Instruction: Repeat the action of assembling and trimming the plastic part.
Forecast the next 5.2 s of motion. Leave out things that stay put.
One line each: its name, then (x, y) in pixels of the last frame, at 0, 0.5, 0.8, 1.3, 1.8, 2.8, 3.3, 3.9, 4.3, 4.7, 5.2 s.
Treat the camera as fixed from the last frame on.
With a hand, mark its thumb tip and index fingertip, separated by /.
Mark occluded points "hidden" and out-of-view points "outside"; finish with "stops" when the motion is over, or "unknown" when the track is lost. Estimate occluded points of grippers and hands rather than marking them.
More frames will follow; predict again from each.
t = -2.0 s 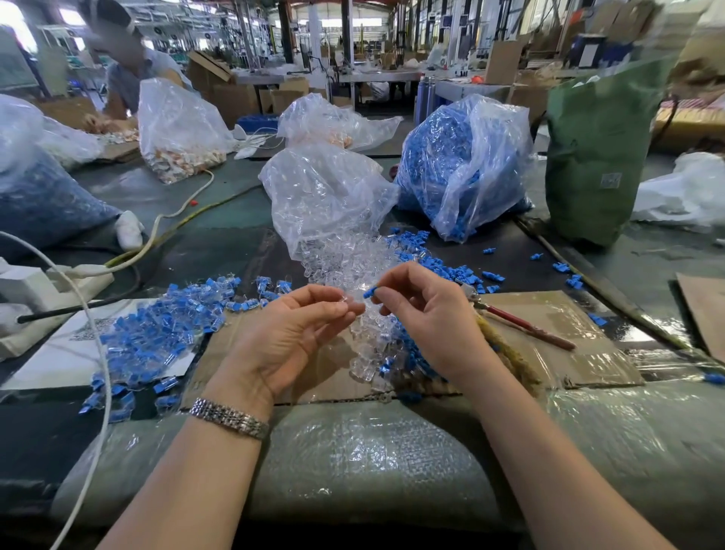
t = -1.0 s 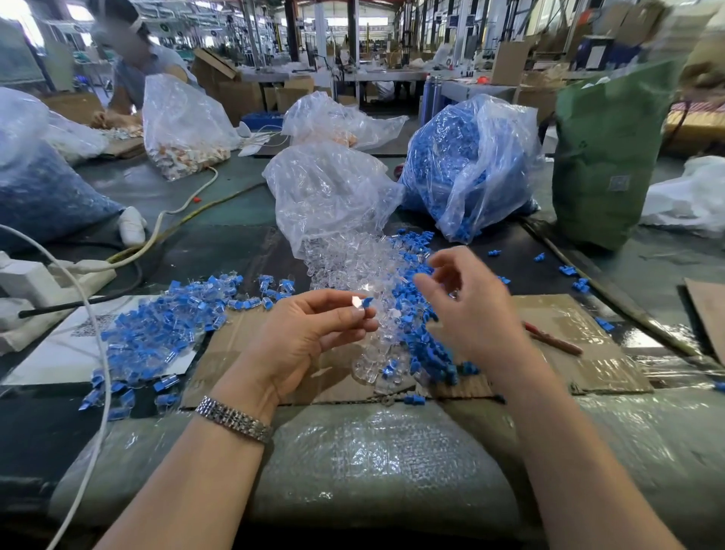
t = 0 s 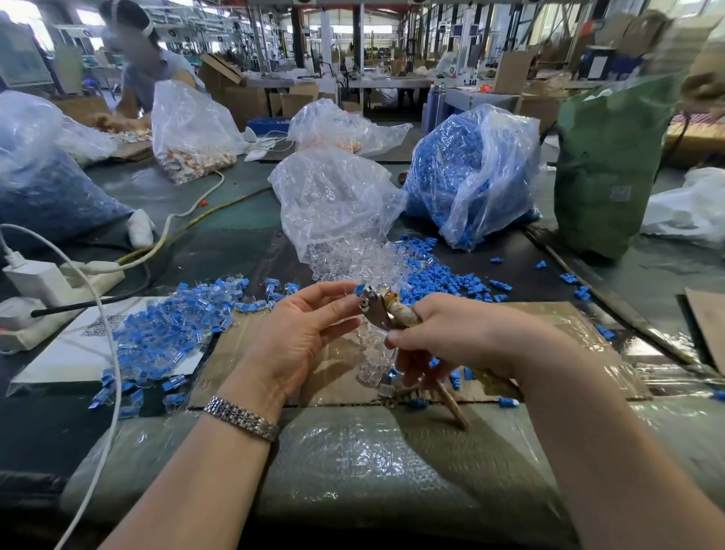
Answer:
cutting pliers with red and yellow handles: (403, 318) (395, 326) (397, 321) (401, 321) (473, 303) (502, 324) (502, 324) (502, 324) (502, 324) (502, 324) (473, 301)
small blue plastic piece: (359, 289) (360, 301) (362, 297) (365, 296) (321, 316) (243, 352) stops
small blue plastic piece: hidden hidden hidden hidden hidden hidden (394, 292) (369, 308) (366, 304) (367, 303) (364, 295)
small clear plastic housing: hidden hidden hidden hidden hidden hidden (354, 306) (363, 309) (360, 304) (360, 303) (370, 291)
left hand: (355, 303)/(359, 287) (362, 311)/(366, 296) (363, 307)/(367, 294) (364, 305)/(368, 291) (279, 306)/(289, 285) (359, 323)/(361, 322) (352, 312)/(351, 309) (359, 304)/(365, 304) (364, 321)/(369, 304) (368, 313)/(372, 303) (363, 308)/(364, 298)
right hand: (387, 334)/(399, 352) (365, 327)/(394, 368) (370, 324)/(391, 365) (368, 313)/(391, 365) (453, 311)/(491, 312) (434, 329)/(435, 330) (396, 292)/(396, 286) (366, 304)/(366, 298) (372, 305)/(372, 295) (369, 303)/(371, 294) (469, 323)/(496, 322)

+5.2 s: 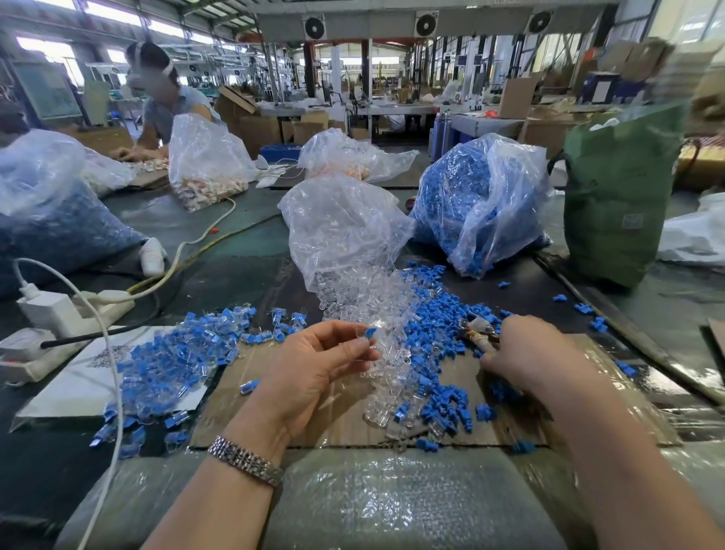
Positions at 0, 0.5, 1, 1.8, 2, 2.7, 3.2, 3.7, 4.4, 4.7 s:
cutting pliers with red and yellow handles: (484, 337) (418, 349) (390, 351) (490, 324) (487, 336) (546, 363) (546, 363) (546, 363) (494, 303) (398, 347)
small blue plastic piece: (370, 332) (355, 317) (360, 324) (254, 373) stops
small clear plastic housing: (376, 327) (346, 320) hidden hidden hidden hidden hidden hidden hidden hidden
small blue plastic piece: hidden hidden hidden hidden hidden hidden (376, 335) (375, 336) (355, 319) (349, 312)
small clear plastic housing: hidden hidden hidden hidden hidden (370, 342) (368, 335) (367, 334) (361, 324) (353, 319)
left hand: (369, 345)/(371, 332) (360, 327)/(359, 314) (362, 338)/(366, 322) (369, 356)/(375, 348) (378, 368)/(377, 357) (363, 352)/(372, 339) (372, 346)/(375, 334) (373, 341)/(374, 330) (350, 333)/(357, 319) (347, 328)/(352, 312)
right hand: (480, 357)/(508, 357) (406, 369)/(414, 386) (369, 358)/(387, 396) (479, 334)/(511, 333) (470, 338)/(509, 343) (451, 324)/(434, 324) (385, 330)/(383, 329) (400, 321)/(399, 305) (479, 320)/(492, 348) (393, 375)/(404, 394)

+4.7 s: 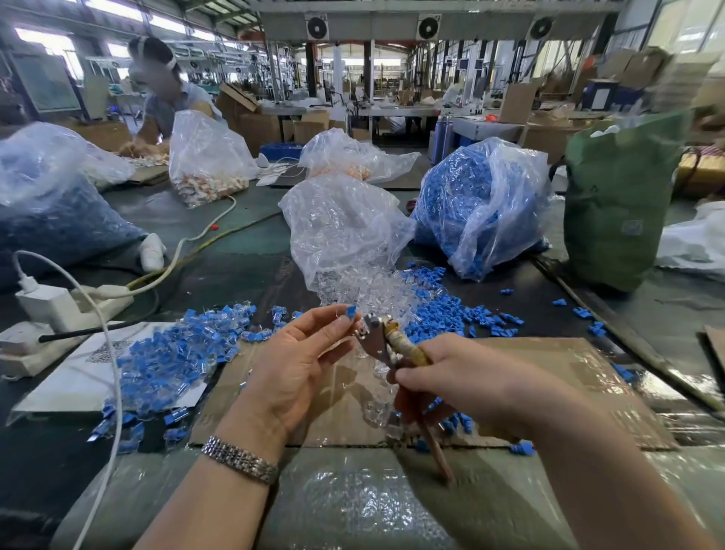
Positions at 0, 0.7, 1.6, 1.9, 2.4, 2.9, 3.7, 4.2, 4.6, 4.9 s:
cutting pliers with red and yellow handles: (402, 346) (391, 354) (494, 341) (566, 386) stops
small blue plastic piece: hidden hidden hidden hidden hidden hidden (435, 339) (409, 350) (403, 357) (399, 356)
small clear plastic housing: hidden hidden hidden hidden hidden (385, 368) (390, 337) (394, 349) (394, 357) (387, 352)
left hand: (349, 327)/(354, 311) (355, 333)/(361, 318) (366, 368)/(370, 364) (385, 425)/(375, 396) (396, 412)/(382, 385) (389, 375)/(385, 363) (384, 347)/(391, 337) (390, 354)/(396, 346) (395, 365)/(406, 353) (392, 362)/(398, 350)
right hand: (394, 375)/(404, 394) (363, 355)/(385, 394) (475, 354)/(499, 339) (471, 388)/(456, 384) (444, 334)/(439, 332) (440, 339)/(436, 332) (435, 338)/(433, 335) (414, 352)/(413, 346) (407, 358)/(408, 354) (438, 327)/(440, 321)

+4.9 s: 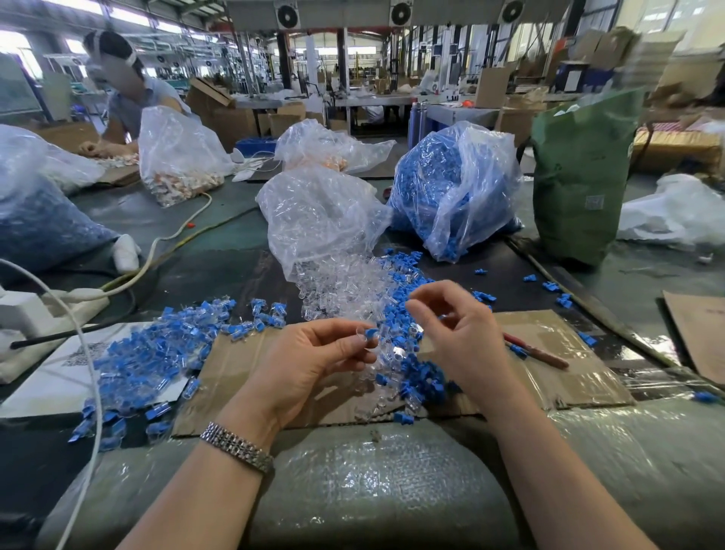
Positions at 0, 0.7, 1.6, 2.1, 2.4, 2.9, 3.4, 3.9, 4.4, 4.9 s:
cutting pliers with red and yellow handles: (523, 349) (431, 304) (372, 337) (446, 318) (492, 348) (492, 348) (492, 348) (492, 348) (492, 348) (467, 326)
small blue plastic piece: (370, 333) (344, 310) (343, 311) (266, 335) (224, 349) stops
small clear plastic housing: (361, 332) (349, 317) hidden hidden hidden hidden hidden hidden hidden hidden
small blue plastic piece: hidden hidden hidden hidden hidden hidden (352, 378) (341, 386) (337, 391) (337, 375)
small clear plastic housing: hidden hidden hidden hidden hidden hidden (338, 386) (337, 389) (331, 382) (328, 371)
left hand: (365, 341)/(372, 329) (338, 322)/(346, 308) (340, 322)/(346, 309) (302, 349)/(313, 336) (367, 419)/(370, 395) (358, 399)/(357, 387) (348, 400)/(338, 382) (339, 394)/(337, 380) (339, 402)/(340, 381) (333, 392)/(336, 371)
right hand: (409, 305)/(410, 299) (417, 326)/(424, 341) (351, 343)/(378, 376) (431, 330)/(466, 314) (451, 357)/(458, 347) (455, 373)/(451, 381) (359, 367)/(354, 366) (349, 377)/(345, 374) (345, 386)/(340, 384) (470, 344)/(502, 343)

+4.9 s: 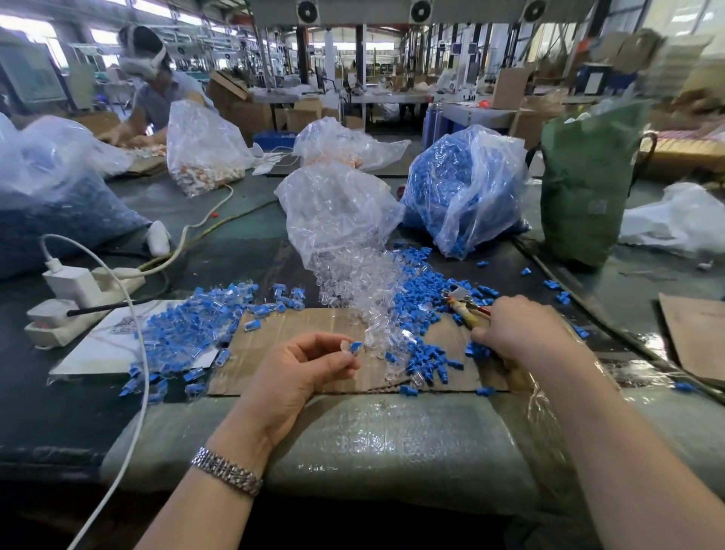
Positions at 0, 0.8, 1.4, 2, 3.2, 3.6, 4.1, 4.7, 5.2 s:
cutting pliers with red and yellow handles: (470, 314) (406, 304) (389, 315) (436, 289) (482, 323) stops
small blue plastic piece: (355, 347) (342, 286) (349, 298) hidden (262, 344) stops
small clear plastic housing: (346, 346) (344, 293) hidden hidden hidden hidden hidden hidden hidden
small clear plastic housing: hidden hidden hidden hidden (361, 323) (372, 317) (371, 312) (374, 321) (364, 311)
left hand: (349, 363)/(352, 346) (345, 302)/(346, 286) (349, 309)/(351, 295) (305, 310)/(305, 289) (360, 333)/(364, 320) (360, 321)/(362, 313) (363, 326)/(368, 308) (369, 332)/(373, 314) (366, 326)/(371, 307)
right hand: (473, 332)/(501, 332) (392, 327)/(397, 342) (368, 336)/(383, 362) (427, 308)/(453, 324) (430, 322)/(430, 324) (387, 301)/(385, 297) (386, 298)/(382, 292) (370, 306)/(377, 307) (372, 305)/(370, 304)

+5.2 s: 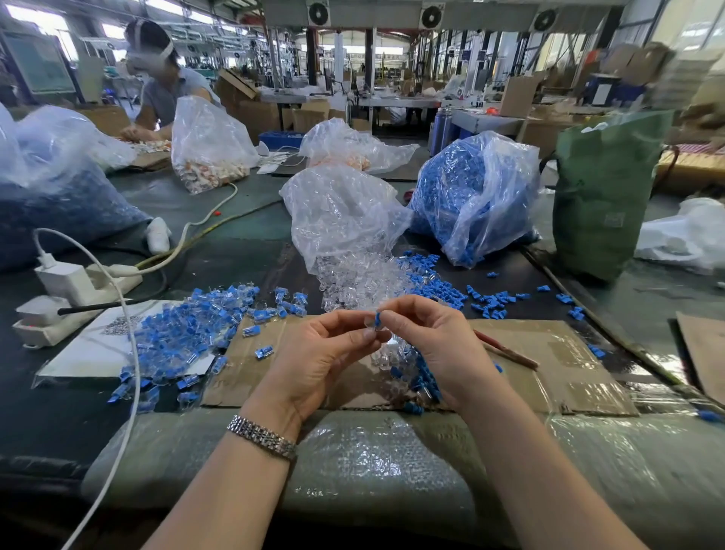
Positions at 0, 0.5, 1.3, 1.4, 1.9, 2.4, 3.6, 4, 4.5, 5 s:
cutting pliers with red and yellow handles: (501, 349) (450, 328) (399, 334) (398, 336) (396, 340) (468, 333) (546, 369) (546, 369) (467, 333) (443, 329)
small blue plastic piece: (377, 321) (375, 320) (355, 304) (358, 306) (361, 312) hidden hidden hidden hidden hidden
small clear plastic housing: (370, 322) (380, 325) (347, 308) (352, 311) hidden hidden hidden hidden hidden hidden
small blue plastic piece: hidden hidden hidden hidden hidden hidden (387, 314) (385, 330) (384, 328) (356, 302)
small clear plastic housing: hidden hidden hidden hidden hidden hidden (373, 322) (378, 329) (376, 327) (360, 310)
left hand: (372, 338)/(378, 318) (369, 335)/(373, 319) (351, 318)/(351, 300) (353, 319)/(353, 302) (360, 319)/(358, 305) (367, 341)/(374, 333) (368, 325)/(379, 322) (378, 339)/(390, 330) (377, 341)/(387, 327) (351, 316)/(356, 302)
right hand: (379, 316)/(377, 315) (440, 331)/(468, 341) (378, 345)/(388, 367) (376, 348)/(385, 368) (365, 339)/(388, 378) (453, 340)/(487, 337) (393, 317)/(383, 308) (389, 321)/(380, 325) (457, 341)/(484, 337) (420, 344)/(431, 359)

